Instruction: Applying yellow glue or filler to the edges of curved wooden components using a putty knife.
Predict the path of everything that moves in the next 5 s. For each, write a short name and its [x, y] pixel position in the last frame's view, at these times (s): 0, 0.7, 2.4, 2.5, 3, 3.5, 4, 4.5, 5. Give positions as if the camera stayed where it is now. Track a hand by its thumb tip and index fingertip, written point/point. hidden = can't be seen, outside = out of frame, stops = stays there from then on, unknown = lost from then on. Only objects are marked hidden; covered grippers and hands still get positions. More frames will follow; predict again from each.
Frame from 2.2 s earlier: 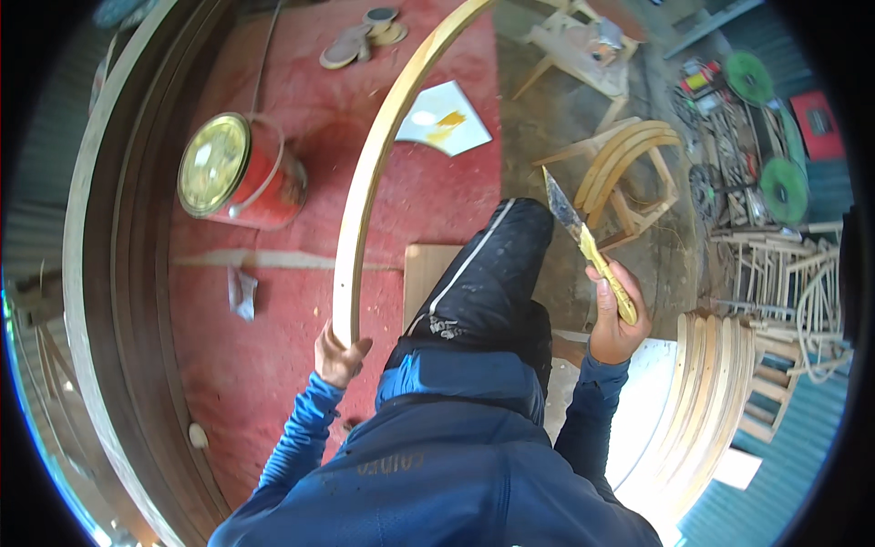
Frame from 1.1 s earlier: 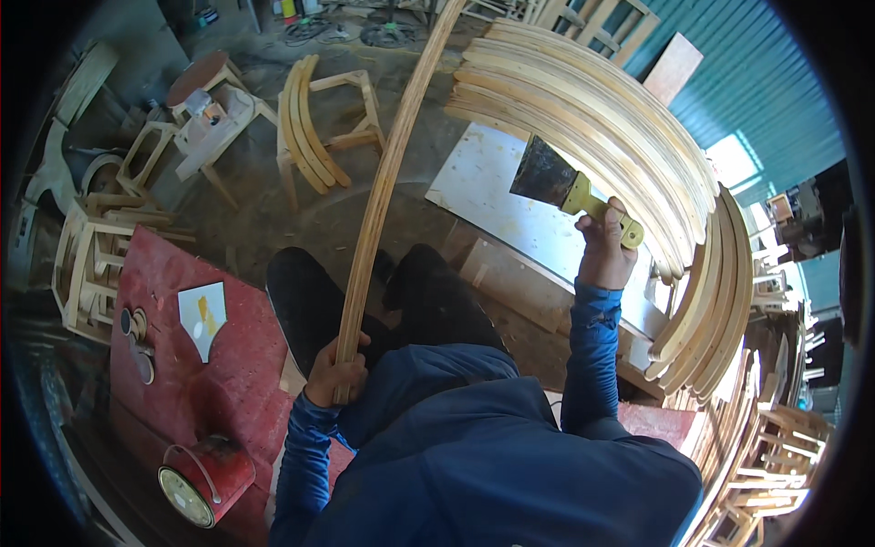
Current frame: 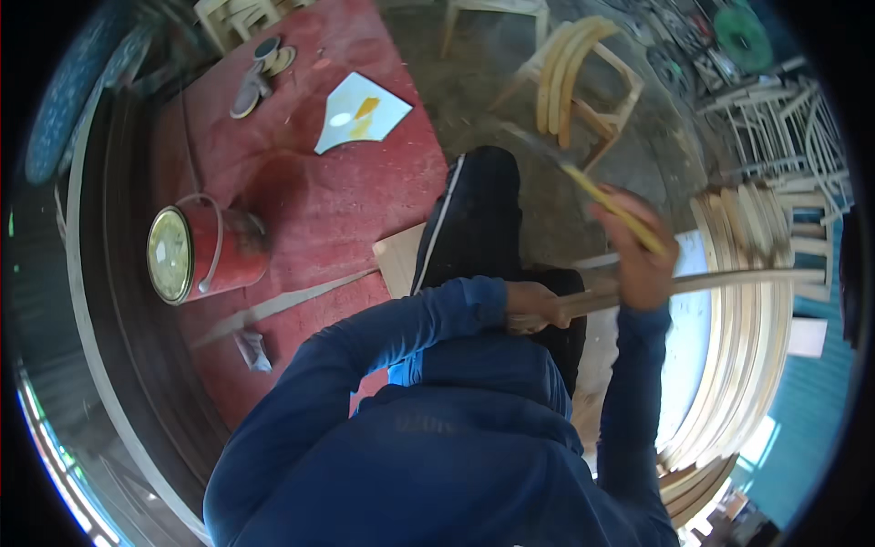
curved wooden slat: [690, 283] [678, 264] [682, 268] stops
yellow-handled putty knife: [581, 181] [353, 132] [715, 331] [719, 320] [728, 319] [727, 313] [714, 309] [724, 321] [744, 299]
left hand: [561, 314]/[560, 313] [567, 303]/[550, 325] [525, 313]/[530, 304] stops
right hand: [611, 215]/[610, 194] [367, 148]/[349, 139] [698, 345]/[711, 340] [699, 334]/[711, 328] [705, 338]/[718, 326] [711, 332]/[721, 320] [694, 329]/[704, 317] [715, 338]/[725, 329] [765, 306]/[762, 303]

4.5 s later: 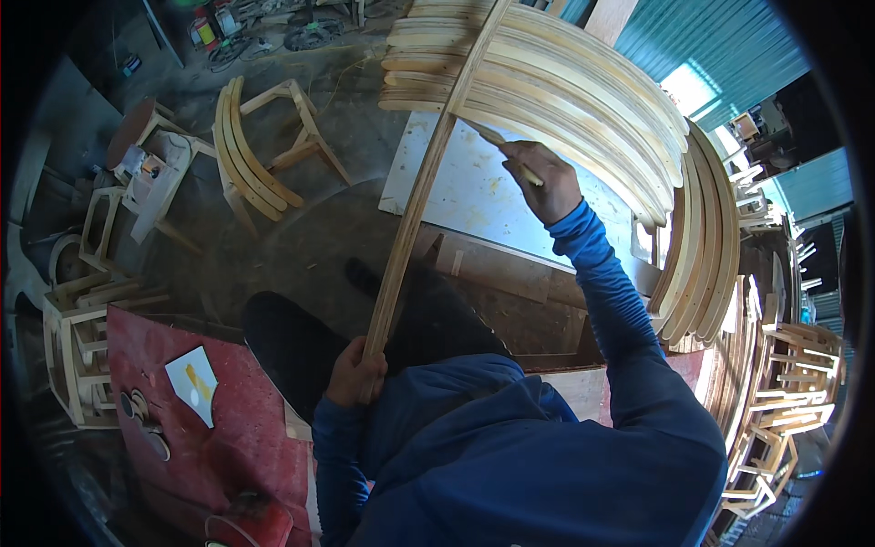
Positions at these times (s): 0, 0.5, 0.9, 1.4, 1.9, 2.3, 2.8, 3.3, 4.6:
yellow-handled putty knife: [499, 144] [512, 90] [511, 88] [508, 88] [524, 78] [505, 140] [502, 156] [490, 138] [485, 143]
right hand: [513, 163]/[509, 146] [532, 65]/[530, 67] [529, 65]/[527, 63] [528, 64]/[526, 67] [541, 60]/[540, 63] [522, 140]/[520, 127] [530, 160]/[525, 146] [505, 172]/[497, 155] [500, 165]/[488, 148]

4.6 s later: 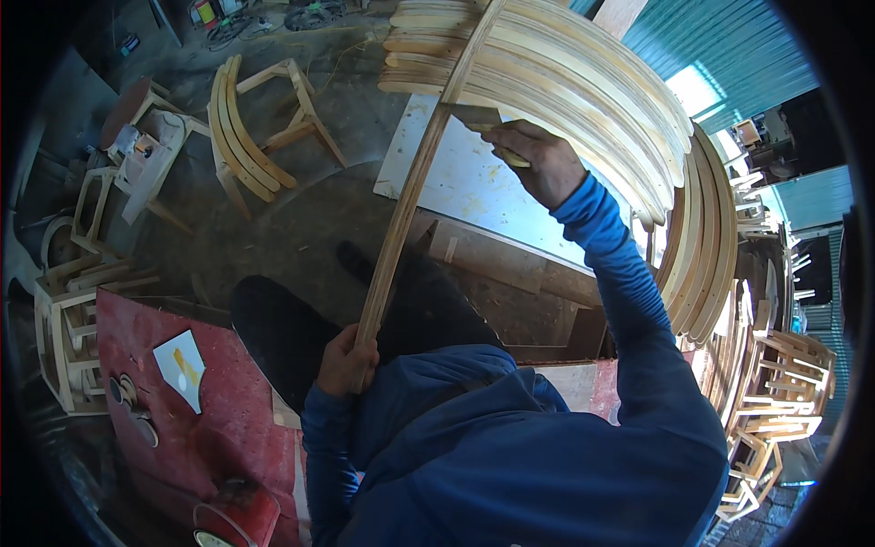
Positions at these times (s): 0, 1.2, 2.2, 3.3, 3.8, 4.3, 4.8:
curved wooden slat: [425, 150] [422, 164] [422, 173] [417, 175] stops
yellow-handled putty knife: [488, 130] [508, 92] [474, 215] [482, 217] [488, 148] [486, 185] [470, 259]
right hand: [502, 153]/[491, 135] [539, 72]/[531, 73] [494, 261]/[484, 237] [517, 209]/[510, 197] [517, 129]/[511, 127] [502, 211]/[494, 189] [492, 297]/[475, 270]

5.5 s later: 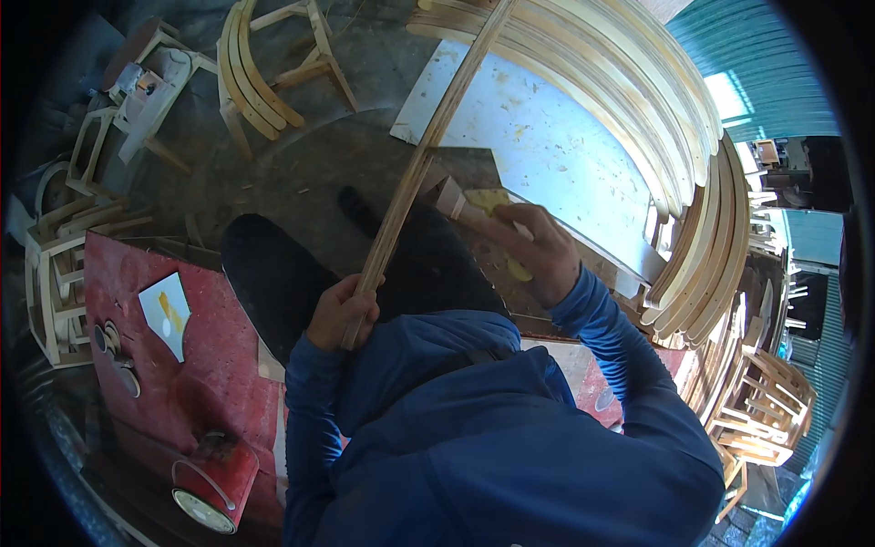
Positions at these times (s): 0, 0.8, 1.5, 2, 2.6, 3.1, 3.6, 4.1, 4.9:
curved wooden slat: [439, 123] [442, 112] [434, 127] [438, 120] [429, 129] [426, 139] [429, 133] [432, 127] [421, 107]
yellow-handled putty knife: [488, 201] [506, 105] [482, 203] [511, 115] [496, 166] [460, 206] [480, 173] [478, 178] [531, 164]
right hand: [499, 261]/[481, 229] [533, 80]/[528, 76] [520, 213]/[514, 194] [546, 131]/[545, 111] [531, 189]/[530, 172] [490, 244]/[483, 230] [501, 219]/[493, 196] [504, 221]/[492, 200] [548, 189]/[549, 172]

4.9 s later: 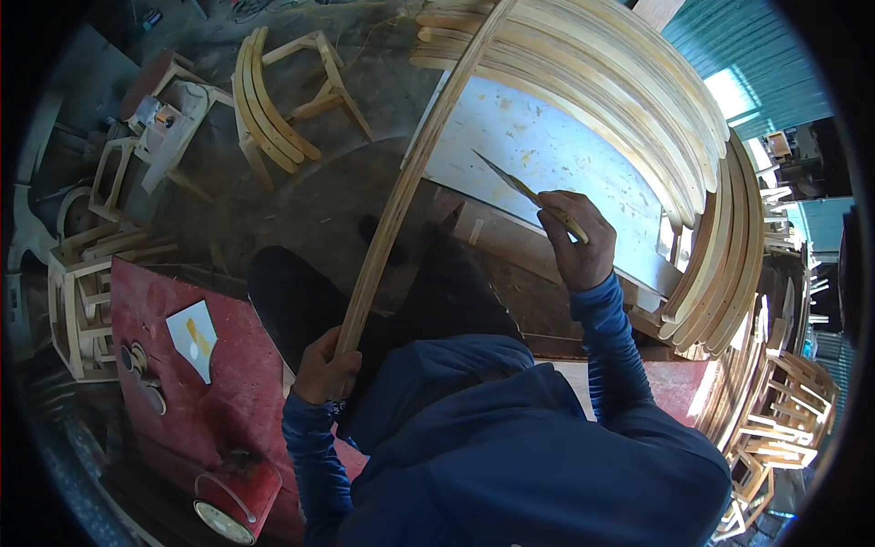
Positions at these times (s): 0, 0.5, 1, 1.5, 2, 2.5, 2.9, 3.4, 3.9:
curved wooden slat: [424, 142] [410, 156] [422, 130] [420, 131] [451, 109] [543, 92] [561, 88] [568, 99] [569, 115]
yellow-handled putty knife: [528, 193] [500, 187] [549, 180] [503, 86] [551, 141] [583, 158] [595, 158] [602, 168] [604, 177]
left hand: [357, 356]/[358, 328] [345, 383]/[343, 358] [343, 381]/[343, 354] [344, 379]/[343, 354] [335, 390]/[340, 356] [335, 397]/[342, 363] [333, 389]/[333, 355] [331, 393]/[336, 359] [332, 394]/[338, 370]
right hand: [546, 216]/[546, 199] [514, 209]/[515, 190] [550, 179]/[547, 165] [489, 86]/[490, 80] [533, 85]/[531, 80] [580, 96]/[573, 77] [597, 103]/[589, 82] [602, 116]/[595, 94] [612, 124]/[606, 100]

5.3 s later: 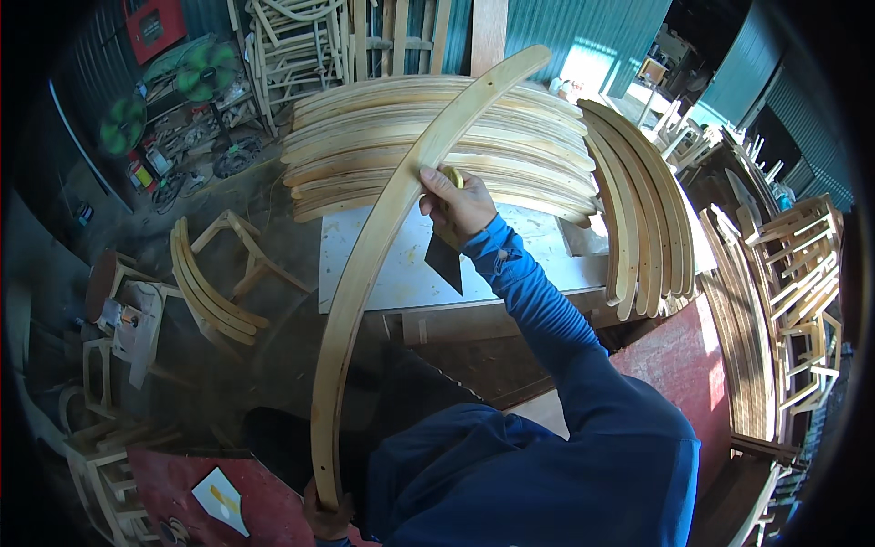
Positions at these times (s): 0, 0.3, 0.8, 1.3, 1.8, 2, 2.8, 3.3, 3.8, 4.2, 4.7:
curved wooden slat: [388, 212] [363, 269] [326, 330] [311, 317] [361, 291] [366, 297] [363, 283] [359, 281] [349, 275] [341, 274] [341, 273]
yellow-handled putty knife: [446, 235] [443, 233] [449, 225] [425, 206] [445, 230] [471, 238] [526, 282] [485, 261] [429, 233] [380, 240] [380, 260]
left hand: [348, 499]/[318, 477] [347, 496]/[317, 471] [314, 493]/[283, 471] [340, 493]/[291, 468] [329, 459]/[358, 452] [322, 453]/[361, 446] [325, 461]/[360, 455] [328, 459]/[366, 455] [329, 469]/[362, 455] stops
right hand: [422, 171]/[420, 186] [428, 164]/[431, 181] [432, 157]/[433, 166] [402, 128]/[390, 143] [437, 150]/[414, 162] [481, 160]/[453, 168] [433, 286]/[454, 282] [433, 292]/[440, 284] [428, 212]/[436, 224] [398, 274]/[394, 255] [404, 293]/[390, 275]

